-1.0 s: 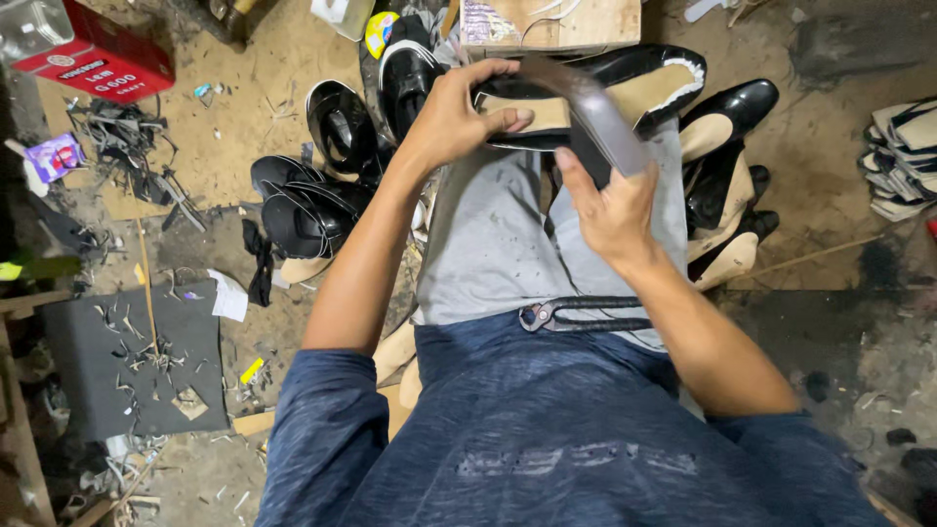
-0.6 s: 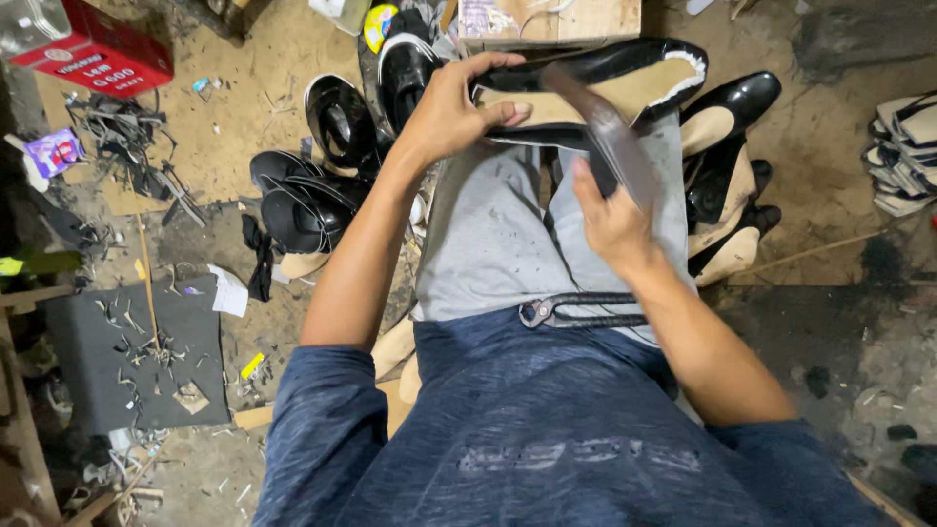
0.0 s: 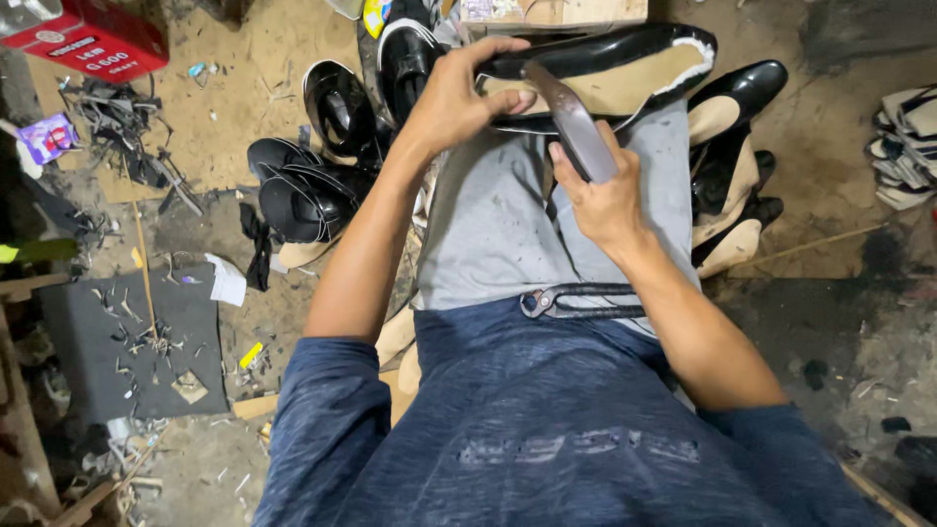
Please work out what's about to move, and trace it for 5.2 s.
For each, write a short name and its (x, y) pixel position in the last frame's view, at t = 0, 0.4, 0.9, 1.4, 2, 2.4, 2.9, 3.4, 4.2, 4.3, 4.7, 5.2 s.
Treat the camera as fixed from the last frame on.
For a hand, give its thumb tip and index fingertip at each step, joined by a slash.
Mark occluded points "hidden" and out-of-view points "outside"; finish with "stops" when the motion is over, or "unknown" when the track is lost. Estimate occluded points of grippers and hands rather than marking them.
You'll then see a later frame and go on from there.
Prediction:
black glossy shoe on a wooden last: (594, 78) (588, 85) (588, 84) (572, 116) (564, 133) (569, 73) (561, 86) (569, 90) (586, 93) (584, 93) (585, 91) (588, 75)
cobbler's hammer with black handle: (578, 135) (671, 117) (740, 102) (654, 315) (653, 320) (653, 320) (690, 288) (670, 337) stops
metal pincers with dark handles: (578, 302) (578, 302) (578, 302) (578, 302) (578, 302) (578, 302) (578, 302) (553, 305) (614, 193) (604, 193) (592, 165) (579, 143)
left hand: (525, 100)/(523, 45) (526, 102)/(521, 44) (523, 104)/(517, 51) (515, 164)/(495, 102) (523, 149)/(488, 87) (527, 159)/(482, 46) (543, 127)/(538, 61) (535, 115)/(541, 84) (532, 135)/(553, 85) (530, 143)/(553, 90) (526, 141)/(553, 90) (561, 90)/(554, 54)
right hand: (566, 151)/(579, 144) (634, 138)/(658, 114) (696, 110)/(693, 117) (664, 283)/(676, 287) (567, 181)/(617, 86) (615, 128)/(606, 96) (589, 299)/(612, 297) (547, 309)/(558, 280) (598, 190)/(585, 185) (576, 208)/(587, 196) (568, 179)/(582, 177) (557, 150)/(573, 147)

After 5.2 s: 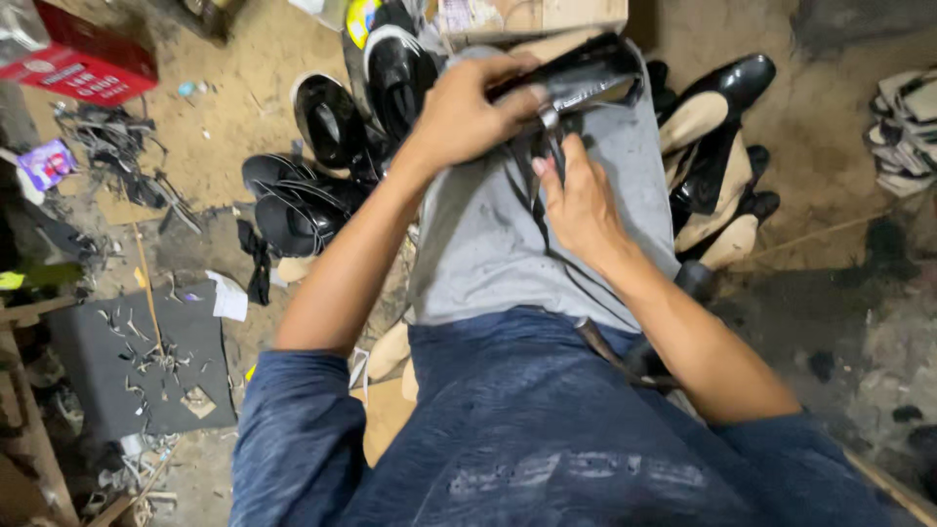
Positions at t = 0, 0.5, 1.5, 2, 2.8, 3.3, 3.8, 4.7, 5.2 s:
black glossy shoe on a wooden last: (564, 81) (566, 81) (554, 95) (538, 97) (550, 96) (549, 97) (553, 92) stops
metal pincers with dark handles: (556, 152) (603, 122) (613, 101) (576, 192) (537, 175) (526, 170) (530, 156) (537, 157) (529, 181)
left hand: (537, 98)/(529, 61) (552, 106)/(550, 45) (601, 61)/(611, 26) (590, 78)/(592, 23) (497, 167)/(508, 91) (489, 168)/(507, 92) (495, 131)/(502, 83) (507, 123)/(512, 75) (523, 116)/(523, 69)
right hand: (539, 157)/(555, 152) (585, 155)/(590, 143) (614, 131)/(628, 117) (561, 195)/(555, 192) (524, 189)/(537, 178) (534, 197)/(543, 184) (553, 186)/(552, 176) (556, 178)/(557, 170) (530, 211)/(542, 197)

